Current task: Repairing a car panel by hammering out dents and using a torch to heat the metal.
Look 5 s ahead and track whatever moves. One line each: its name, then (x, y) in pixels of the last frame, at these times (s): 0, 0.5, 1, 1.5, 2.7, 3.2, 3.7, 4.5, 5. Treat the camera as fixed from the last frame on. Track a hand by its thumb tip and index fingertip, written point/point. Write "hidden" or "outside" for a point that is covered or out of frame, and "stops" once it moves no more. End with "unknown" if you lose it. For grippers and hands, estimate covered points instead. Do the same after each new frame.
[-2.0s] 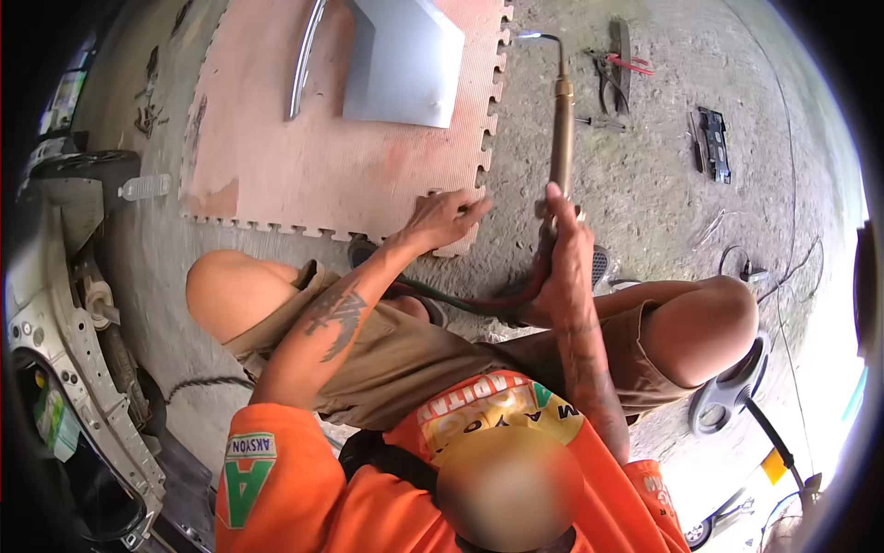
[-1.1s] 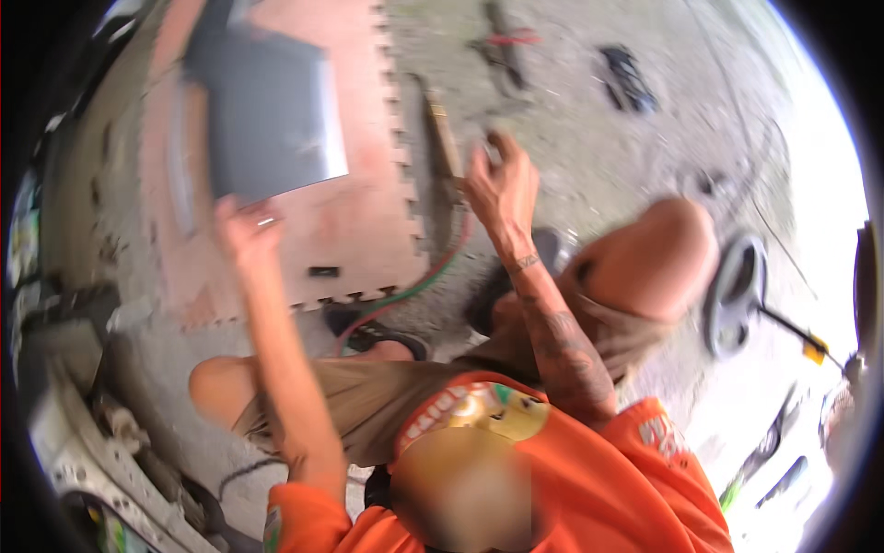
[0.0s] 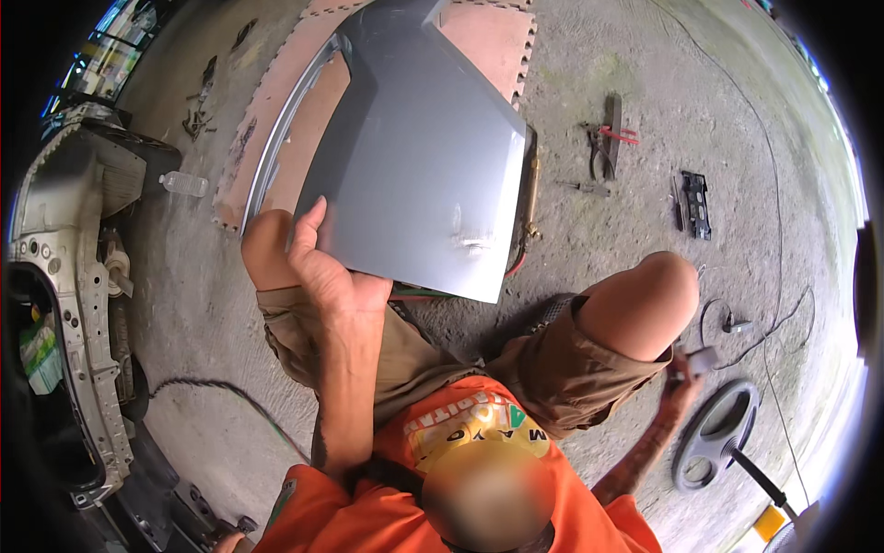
silver car fender panel: (414, 159) (424, 172) (412, 196) (411, 206) (413, 213) (407, 215) (410, 217) (409, 205) (410, 205)
metal dolly block: (703, 361) (516, 311) hidden hidden hidden hidden hidden hidden hidden
left hand: (314, 201)/(336, 185) (337, 193)/(343, 181) (332, 214)/(348, 201) (335, 221)/(348, 206) (349, 224)/(372, 206) (352, 228)/(366, 213) stops
right hand: (682, 360)/(693, 350) (490, 311)/(491, 293) (447, 299)/(445, 275) (449, 316)/(444, 293) (457, 320)/(450, 304) (457, 326)/(451, 309) (462, 321)/(457, 305) (457, 303)/(453, 287) (455, 296)/(450, 281)

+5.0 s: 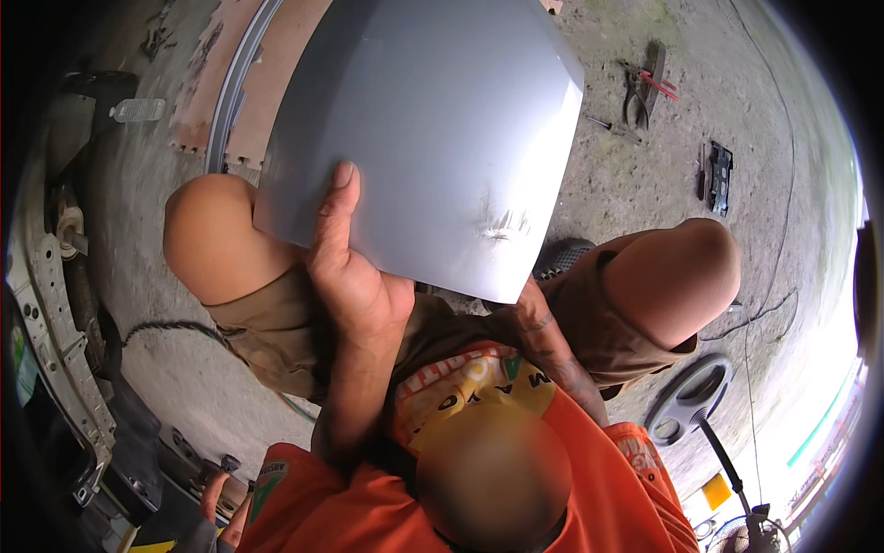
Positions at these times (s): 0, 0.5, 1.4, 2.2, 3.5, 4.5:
silver car fender panel: (425, 138) (419, 150) (407, 156) (408, 154) (426, 158) (432, 152)
left hand: (332, 175)/(353, 148) (334, 181)/(356, 156) (332, 185)/(346, 146) (326, 179)/(342, 154) (338, 186)/(362, 164) (347, 189)/(363, 165)

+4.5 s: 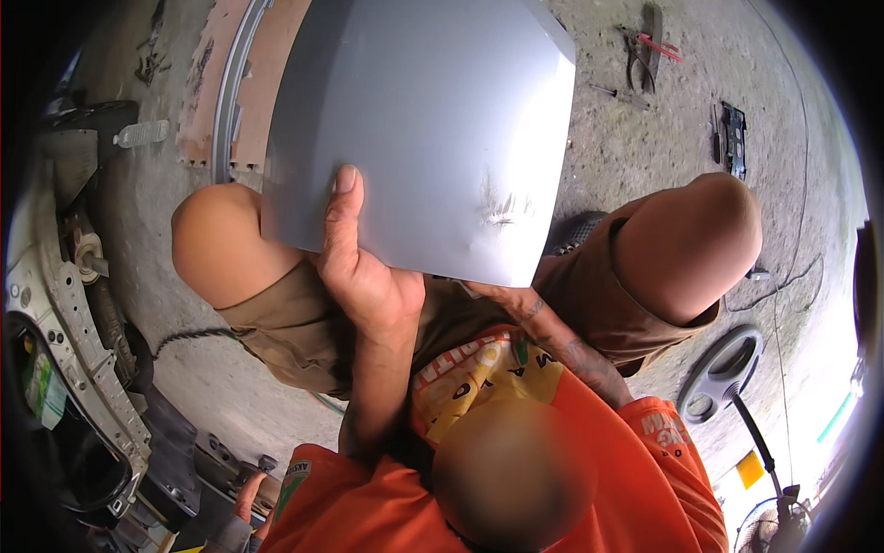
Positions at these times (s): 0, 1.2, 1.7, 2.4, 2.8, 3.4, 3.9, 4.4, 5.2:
right hand: (446, 262)/(436, 237) (457, 253)/(448, 226) (460, 245)/(449, 221) (451, 238)/(443, 210) unknown

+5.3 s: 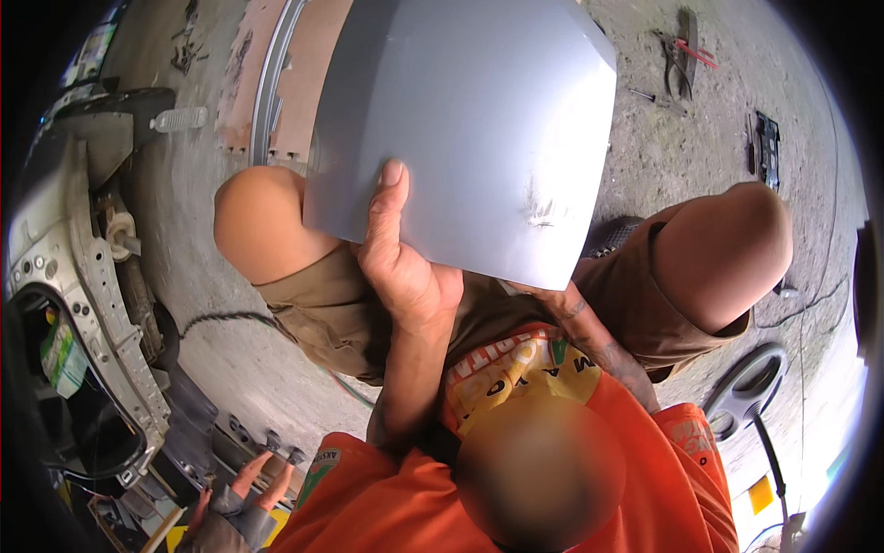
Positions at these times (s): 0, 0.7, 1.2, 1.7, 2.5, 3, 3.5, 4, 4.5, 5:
silver car fender panel: (463, 131) (465, 132) (445, 144) (455, 139) (472, 115) (447, 99) (454, 99) (424, 93) (449, 116) (452, 135)
left hand: (383, 172)/(400, 147) (385, 177)/(401, 149) (401, 180)/(382, 152) (393, 180)/(404, 145) (368, 172)/(395, 141) (326, 159)/(345, 125) (382, 263)/(388, 200) (468, 223)/(489, 205) (472, 196)/(500, 177) (473, 206)/(503, 187)
right hand: (488, 259)/(482, 237) (486, 260)/(482, 236) (502, 250)/(496, 228) (507, 249)/(501, 229) (478, 220)/(467, 204) (490, 232)/(488, 199) (517, 253)/(505, 240) (632, 377)/(624, 283) (644, 294)/(661, 296) (756, 345)/(742, 311)

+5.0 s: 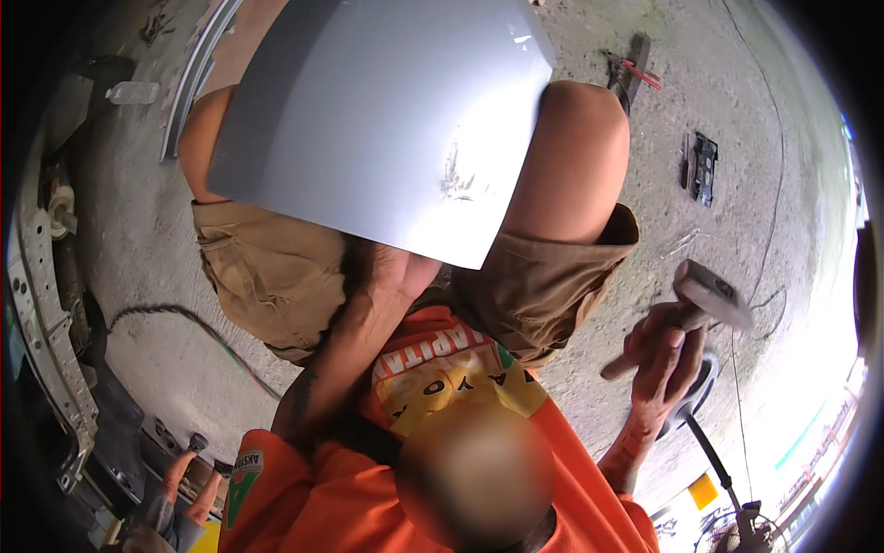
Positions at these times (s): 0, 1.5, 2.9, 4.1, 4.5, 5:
large steel-headed hammer: (702, 301) (585, 244) (559, 217) (557, 225) (585, 186) (581, 193)
left hand: (400, 191)/(432, 176) (387, 203)/(417, 194) (389, 204)/(412, 197) (409, 206)/(434, 199) (407, 197)/(434, 190) (394, 196)/(417, 187)
right hand: (687, 330)/(670, 302) (552, 269)/(561, 225) (542, 260)/(564, 217) (539, 246)/(560, 198) (556, 218)/(566, 186) (560, 212)/(569, 177)

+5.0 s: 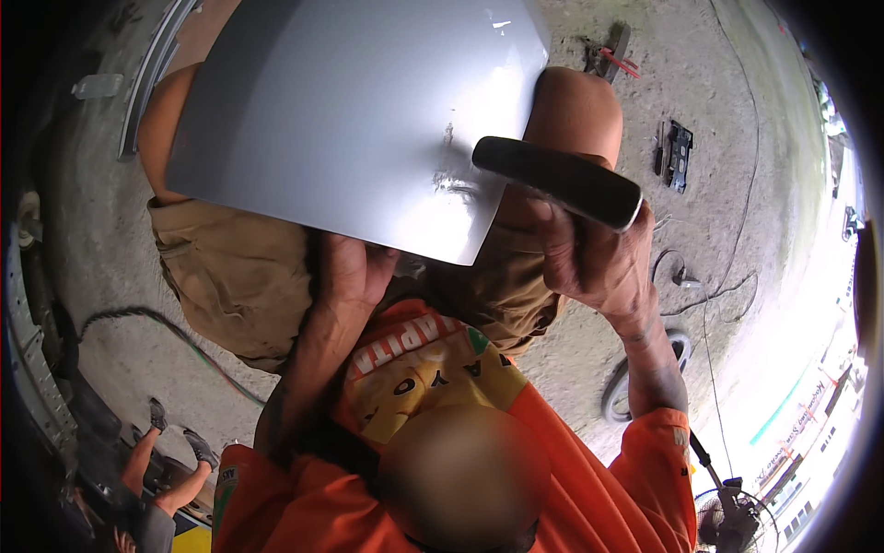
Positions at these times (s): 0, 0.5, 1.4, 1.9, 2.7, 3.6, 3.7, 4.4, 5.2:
silver car fender panel: (359, 118) (360, 126) (365, 116) (343, 124) (443, 83) (452, 64) (452, 64) (458, 58) (443, 70)
metal dolly block: hidden hidden hidden (408, 264) (423, 270) (482, 280) (482, 280) hidden hidden
large steel-headed hammer: (558, 184) (527, 263) (547, 192) (442, 186) (609, 267) (521, 370) (539, 369) hidden hidden
left hand: (353, 188)/(378, 177) (388, 189)/(409, 194) (392, 198)/(411, 190) (354, 202)/(384, 189) (412, 170)/(431, 159) (500, 377)/(473, 362) (520, 381)/(491, 356) (390, 204)/(453, 175) (471, 31)/outside
right hand: (535, 205)/(546, 168) (523, 274)/(534, 234) (535, 224)/(552, 190) (494, 218)/(510, 191) (592, 282)/(578, 258) (572, 420)/(518, 331) (565, 422)/(512, 314) (402, 185)/(391, 164) (402, 188)/(406, 151)

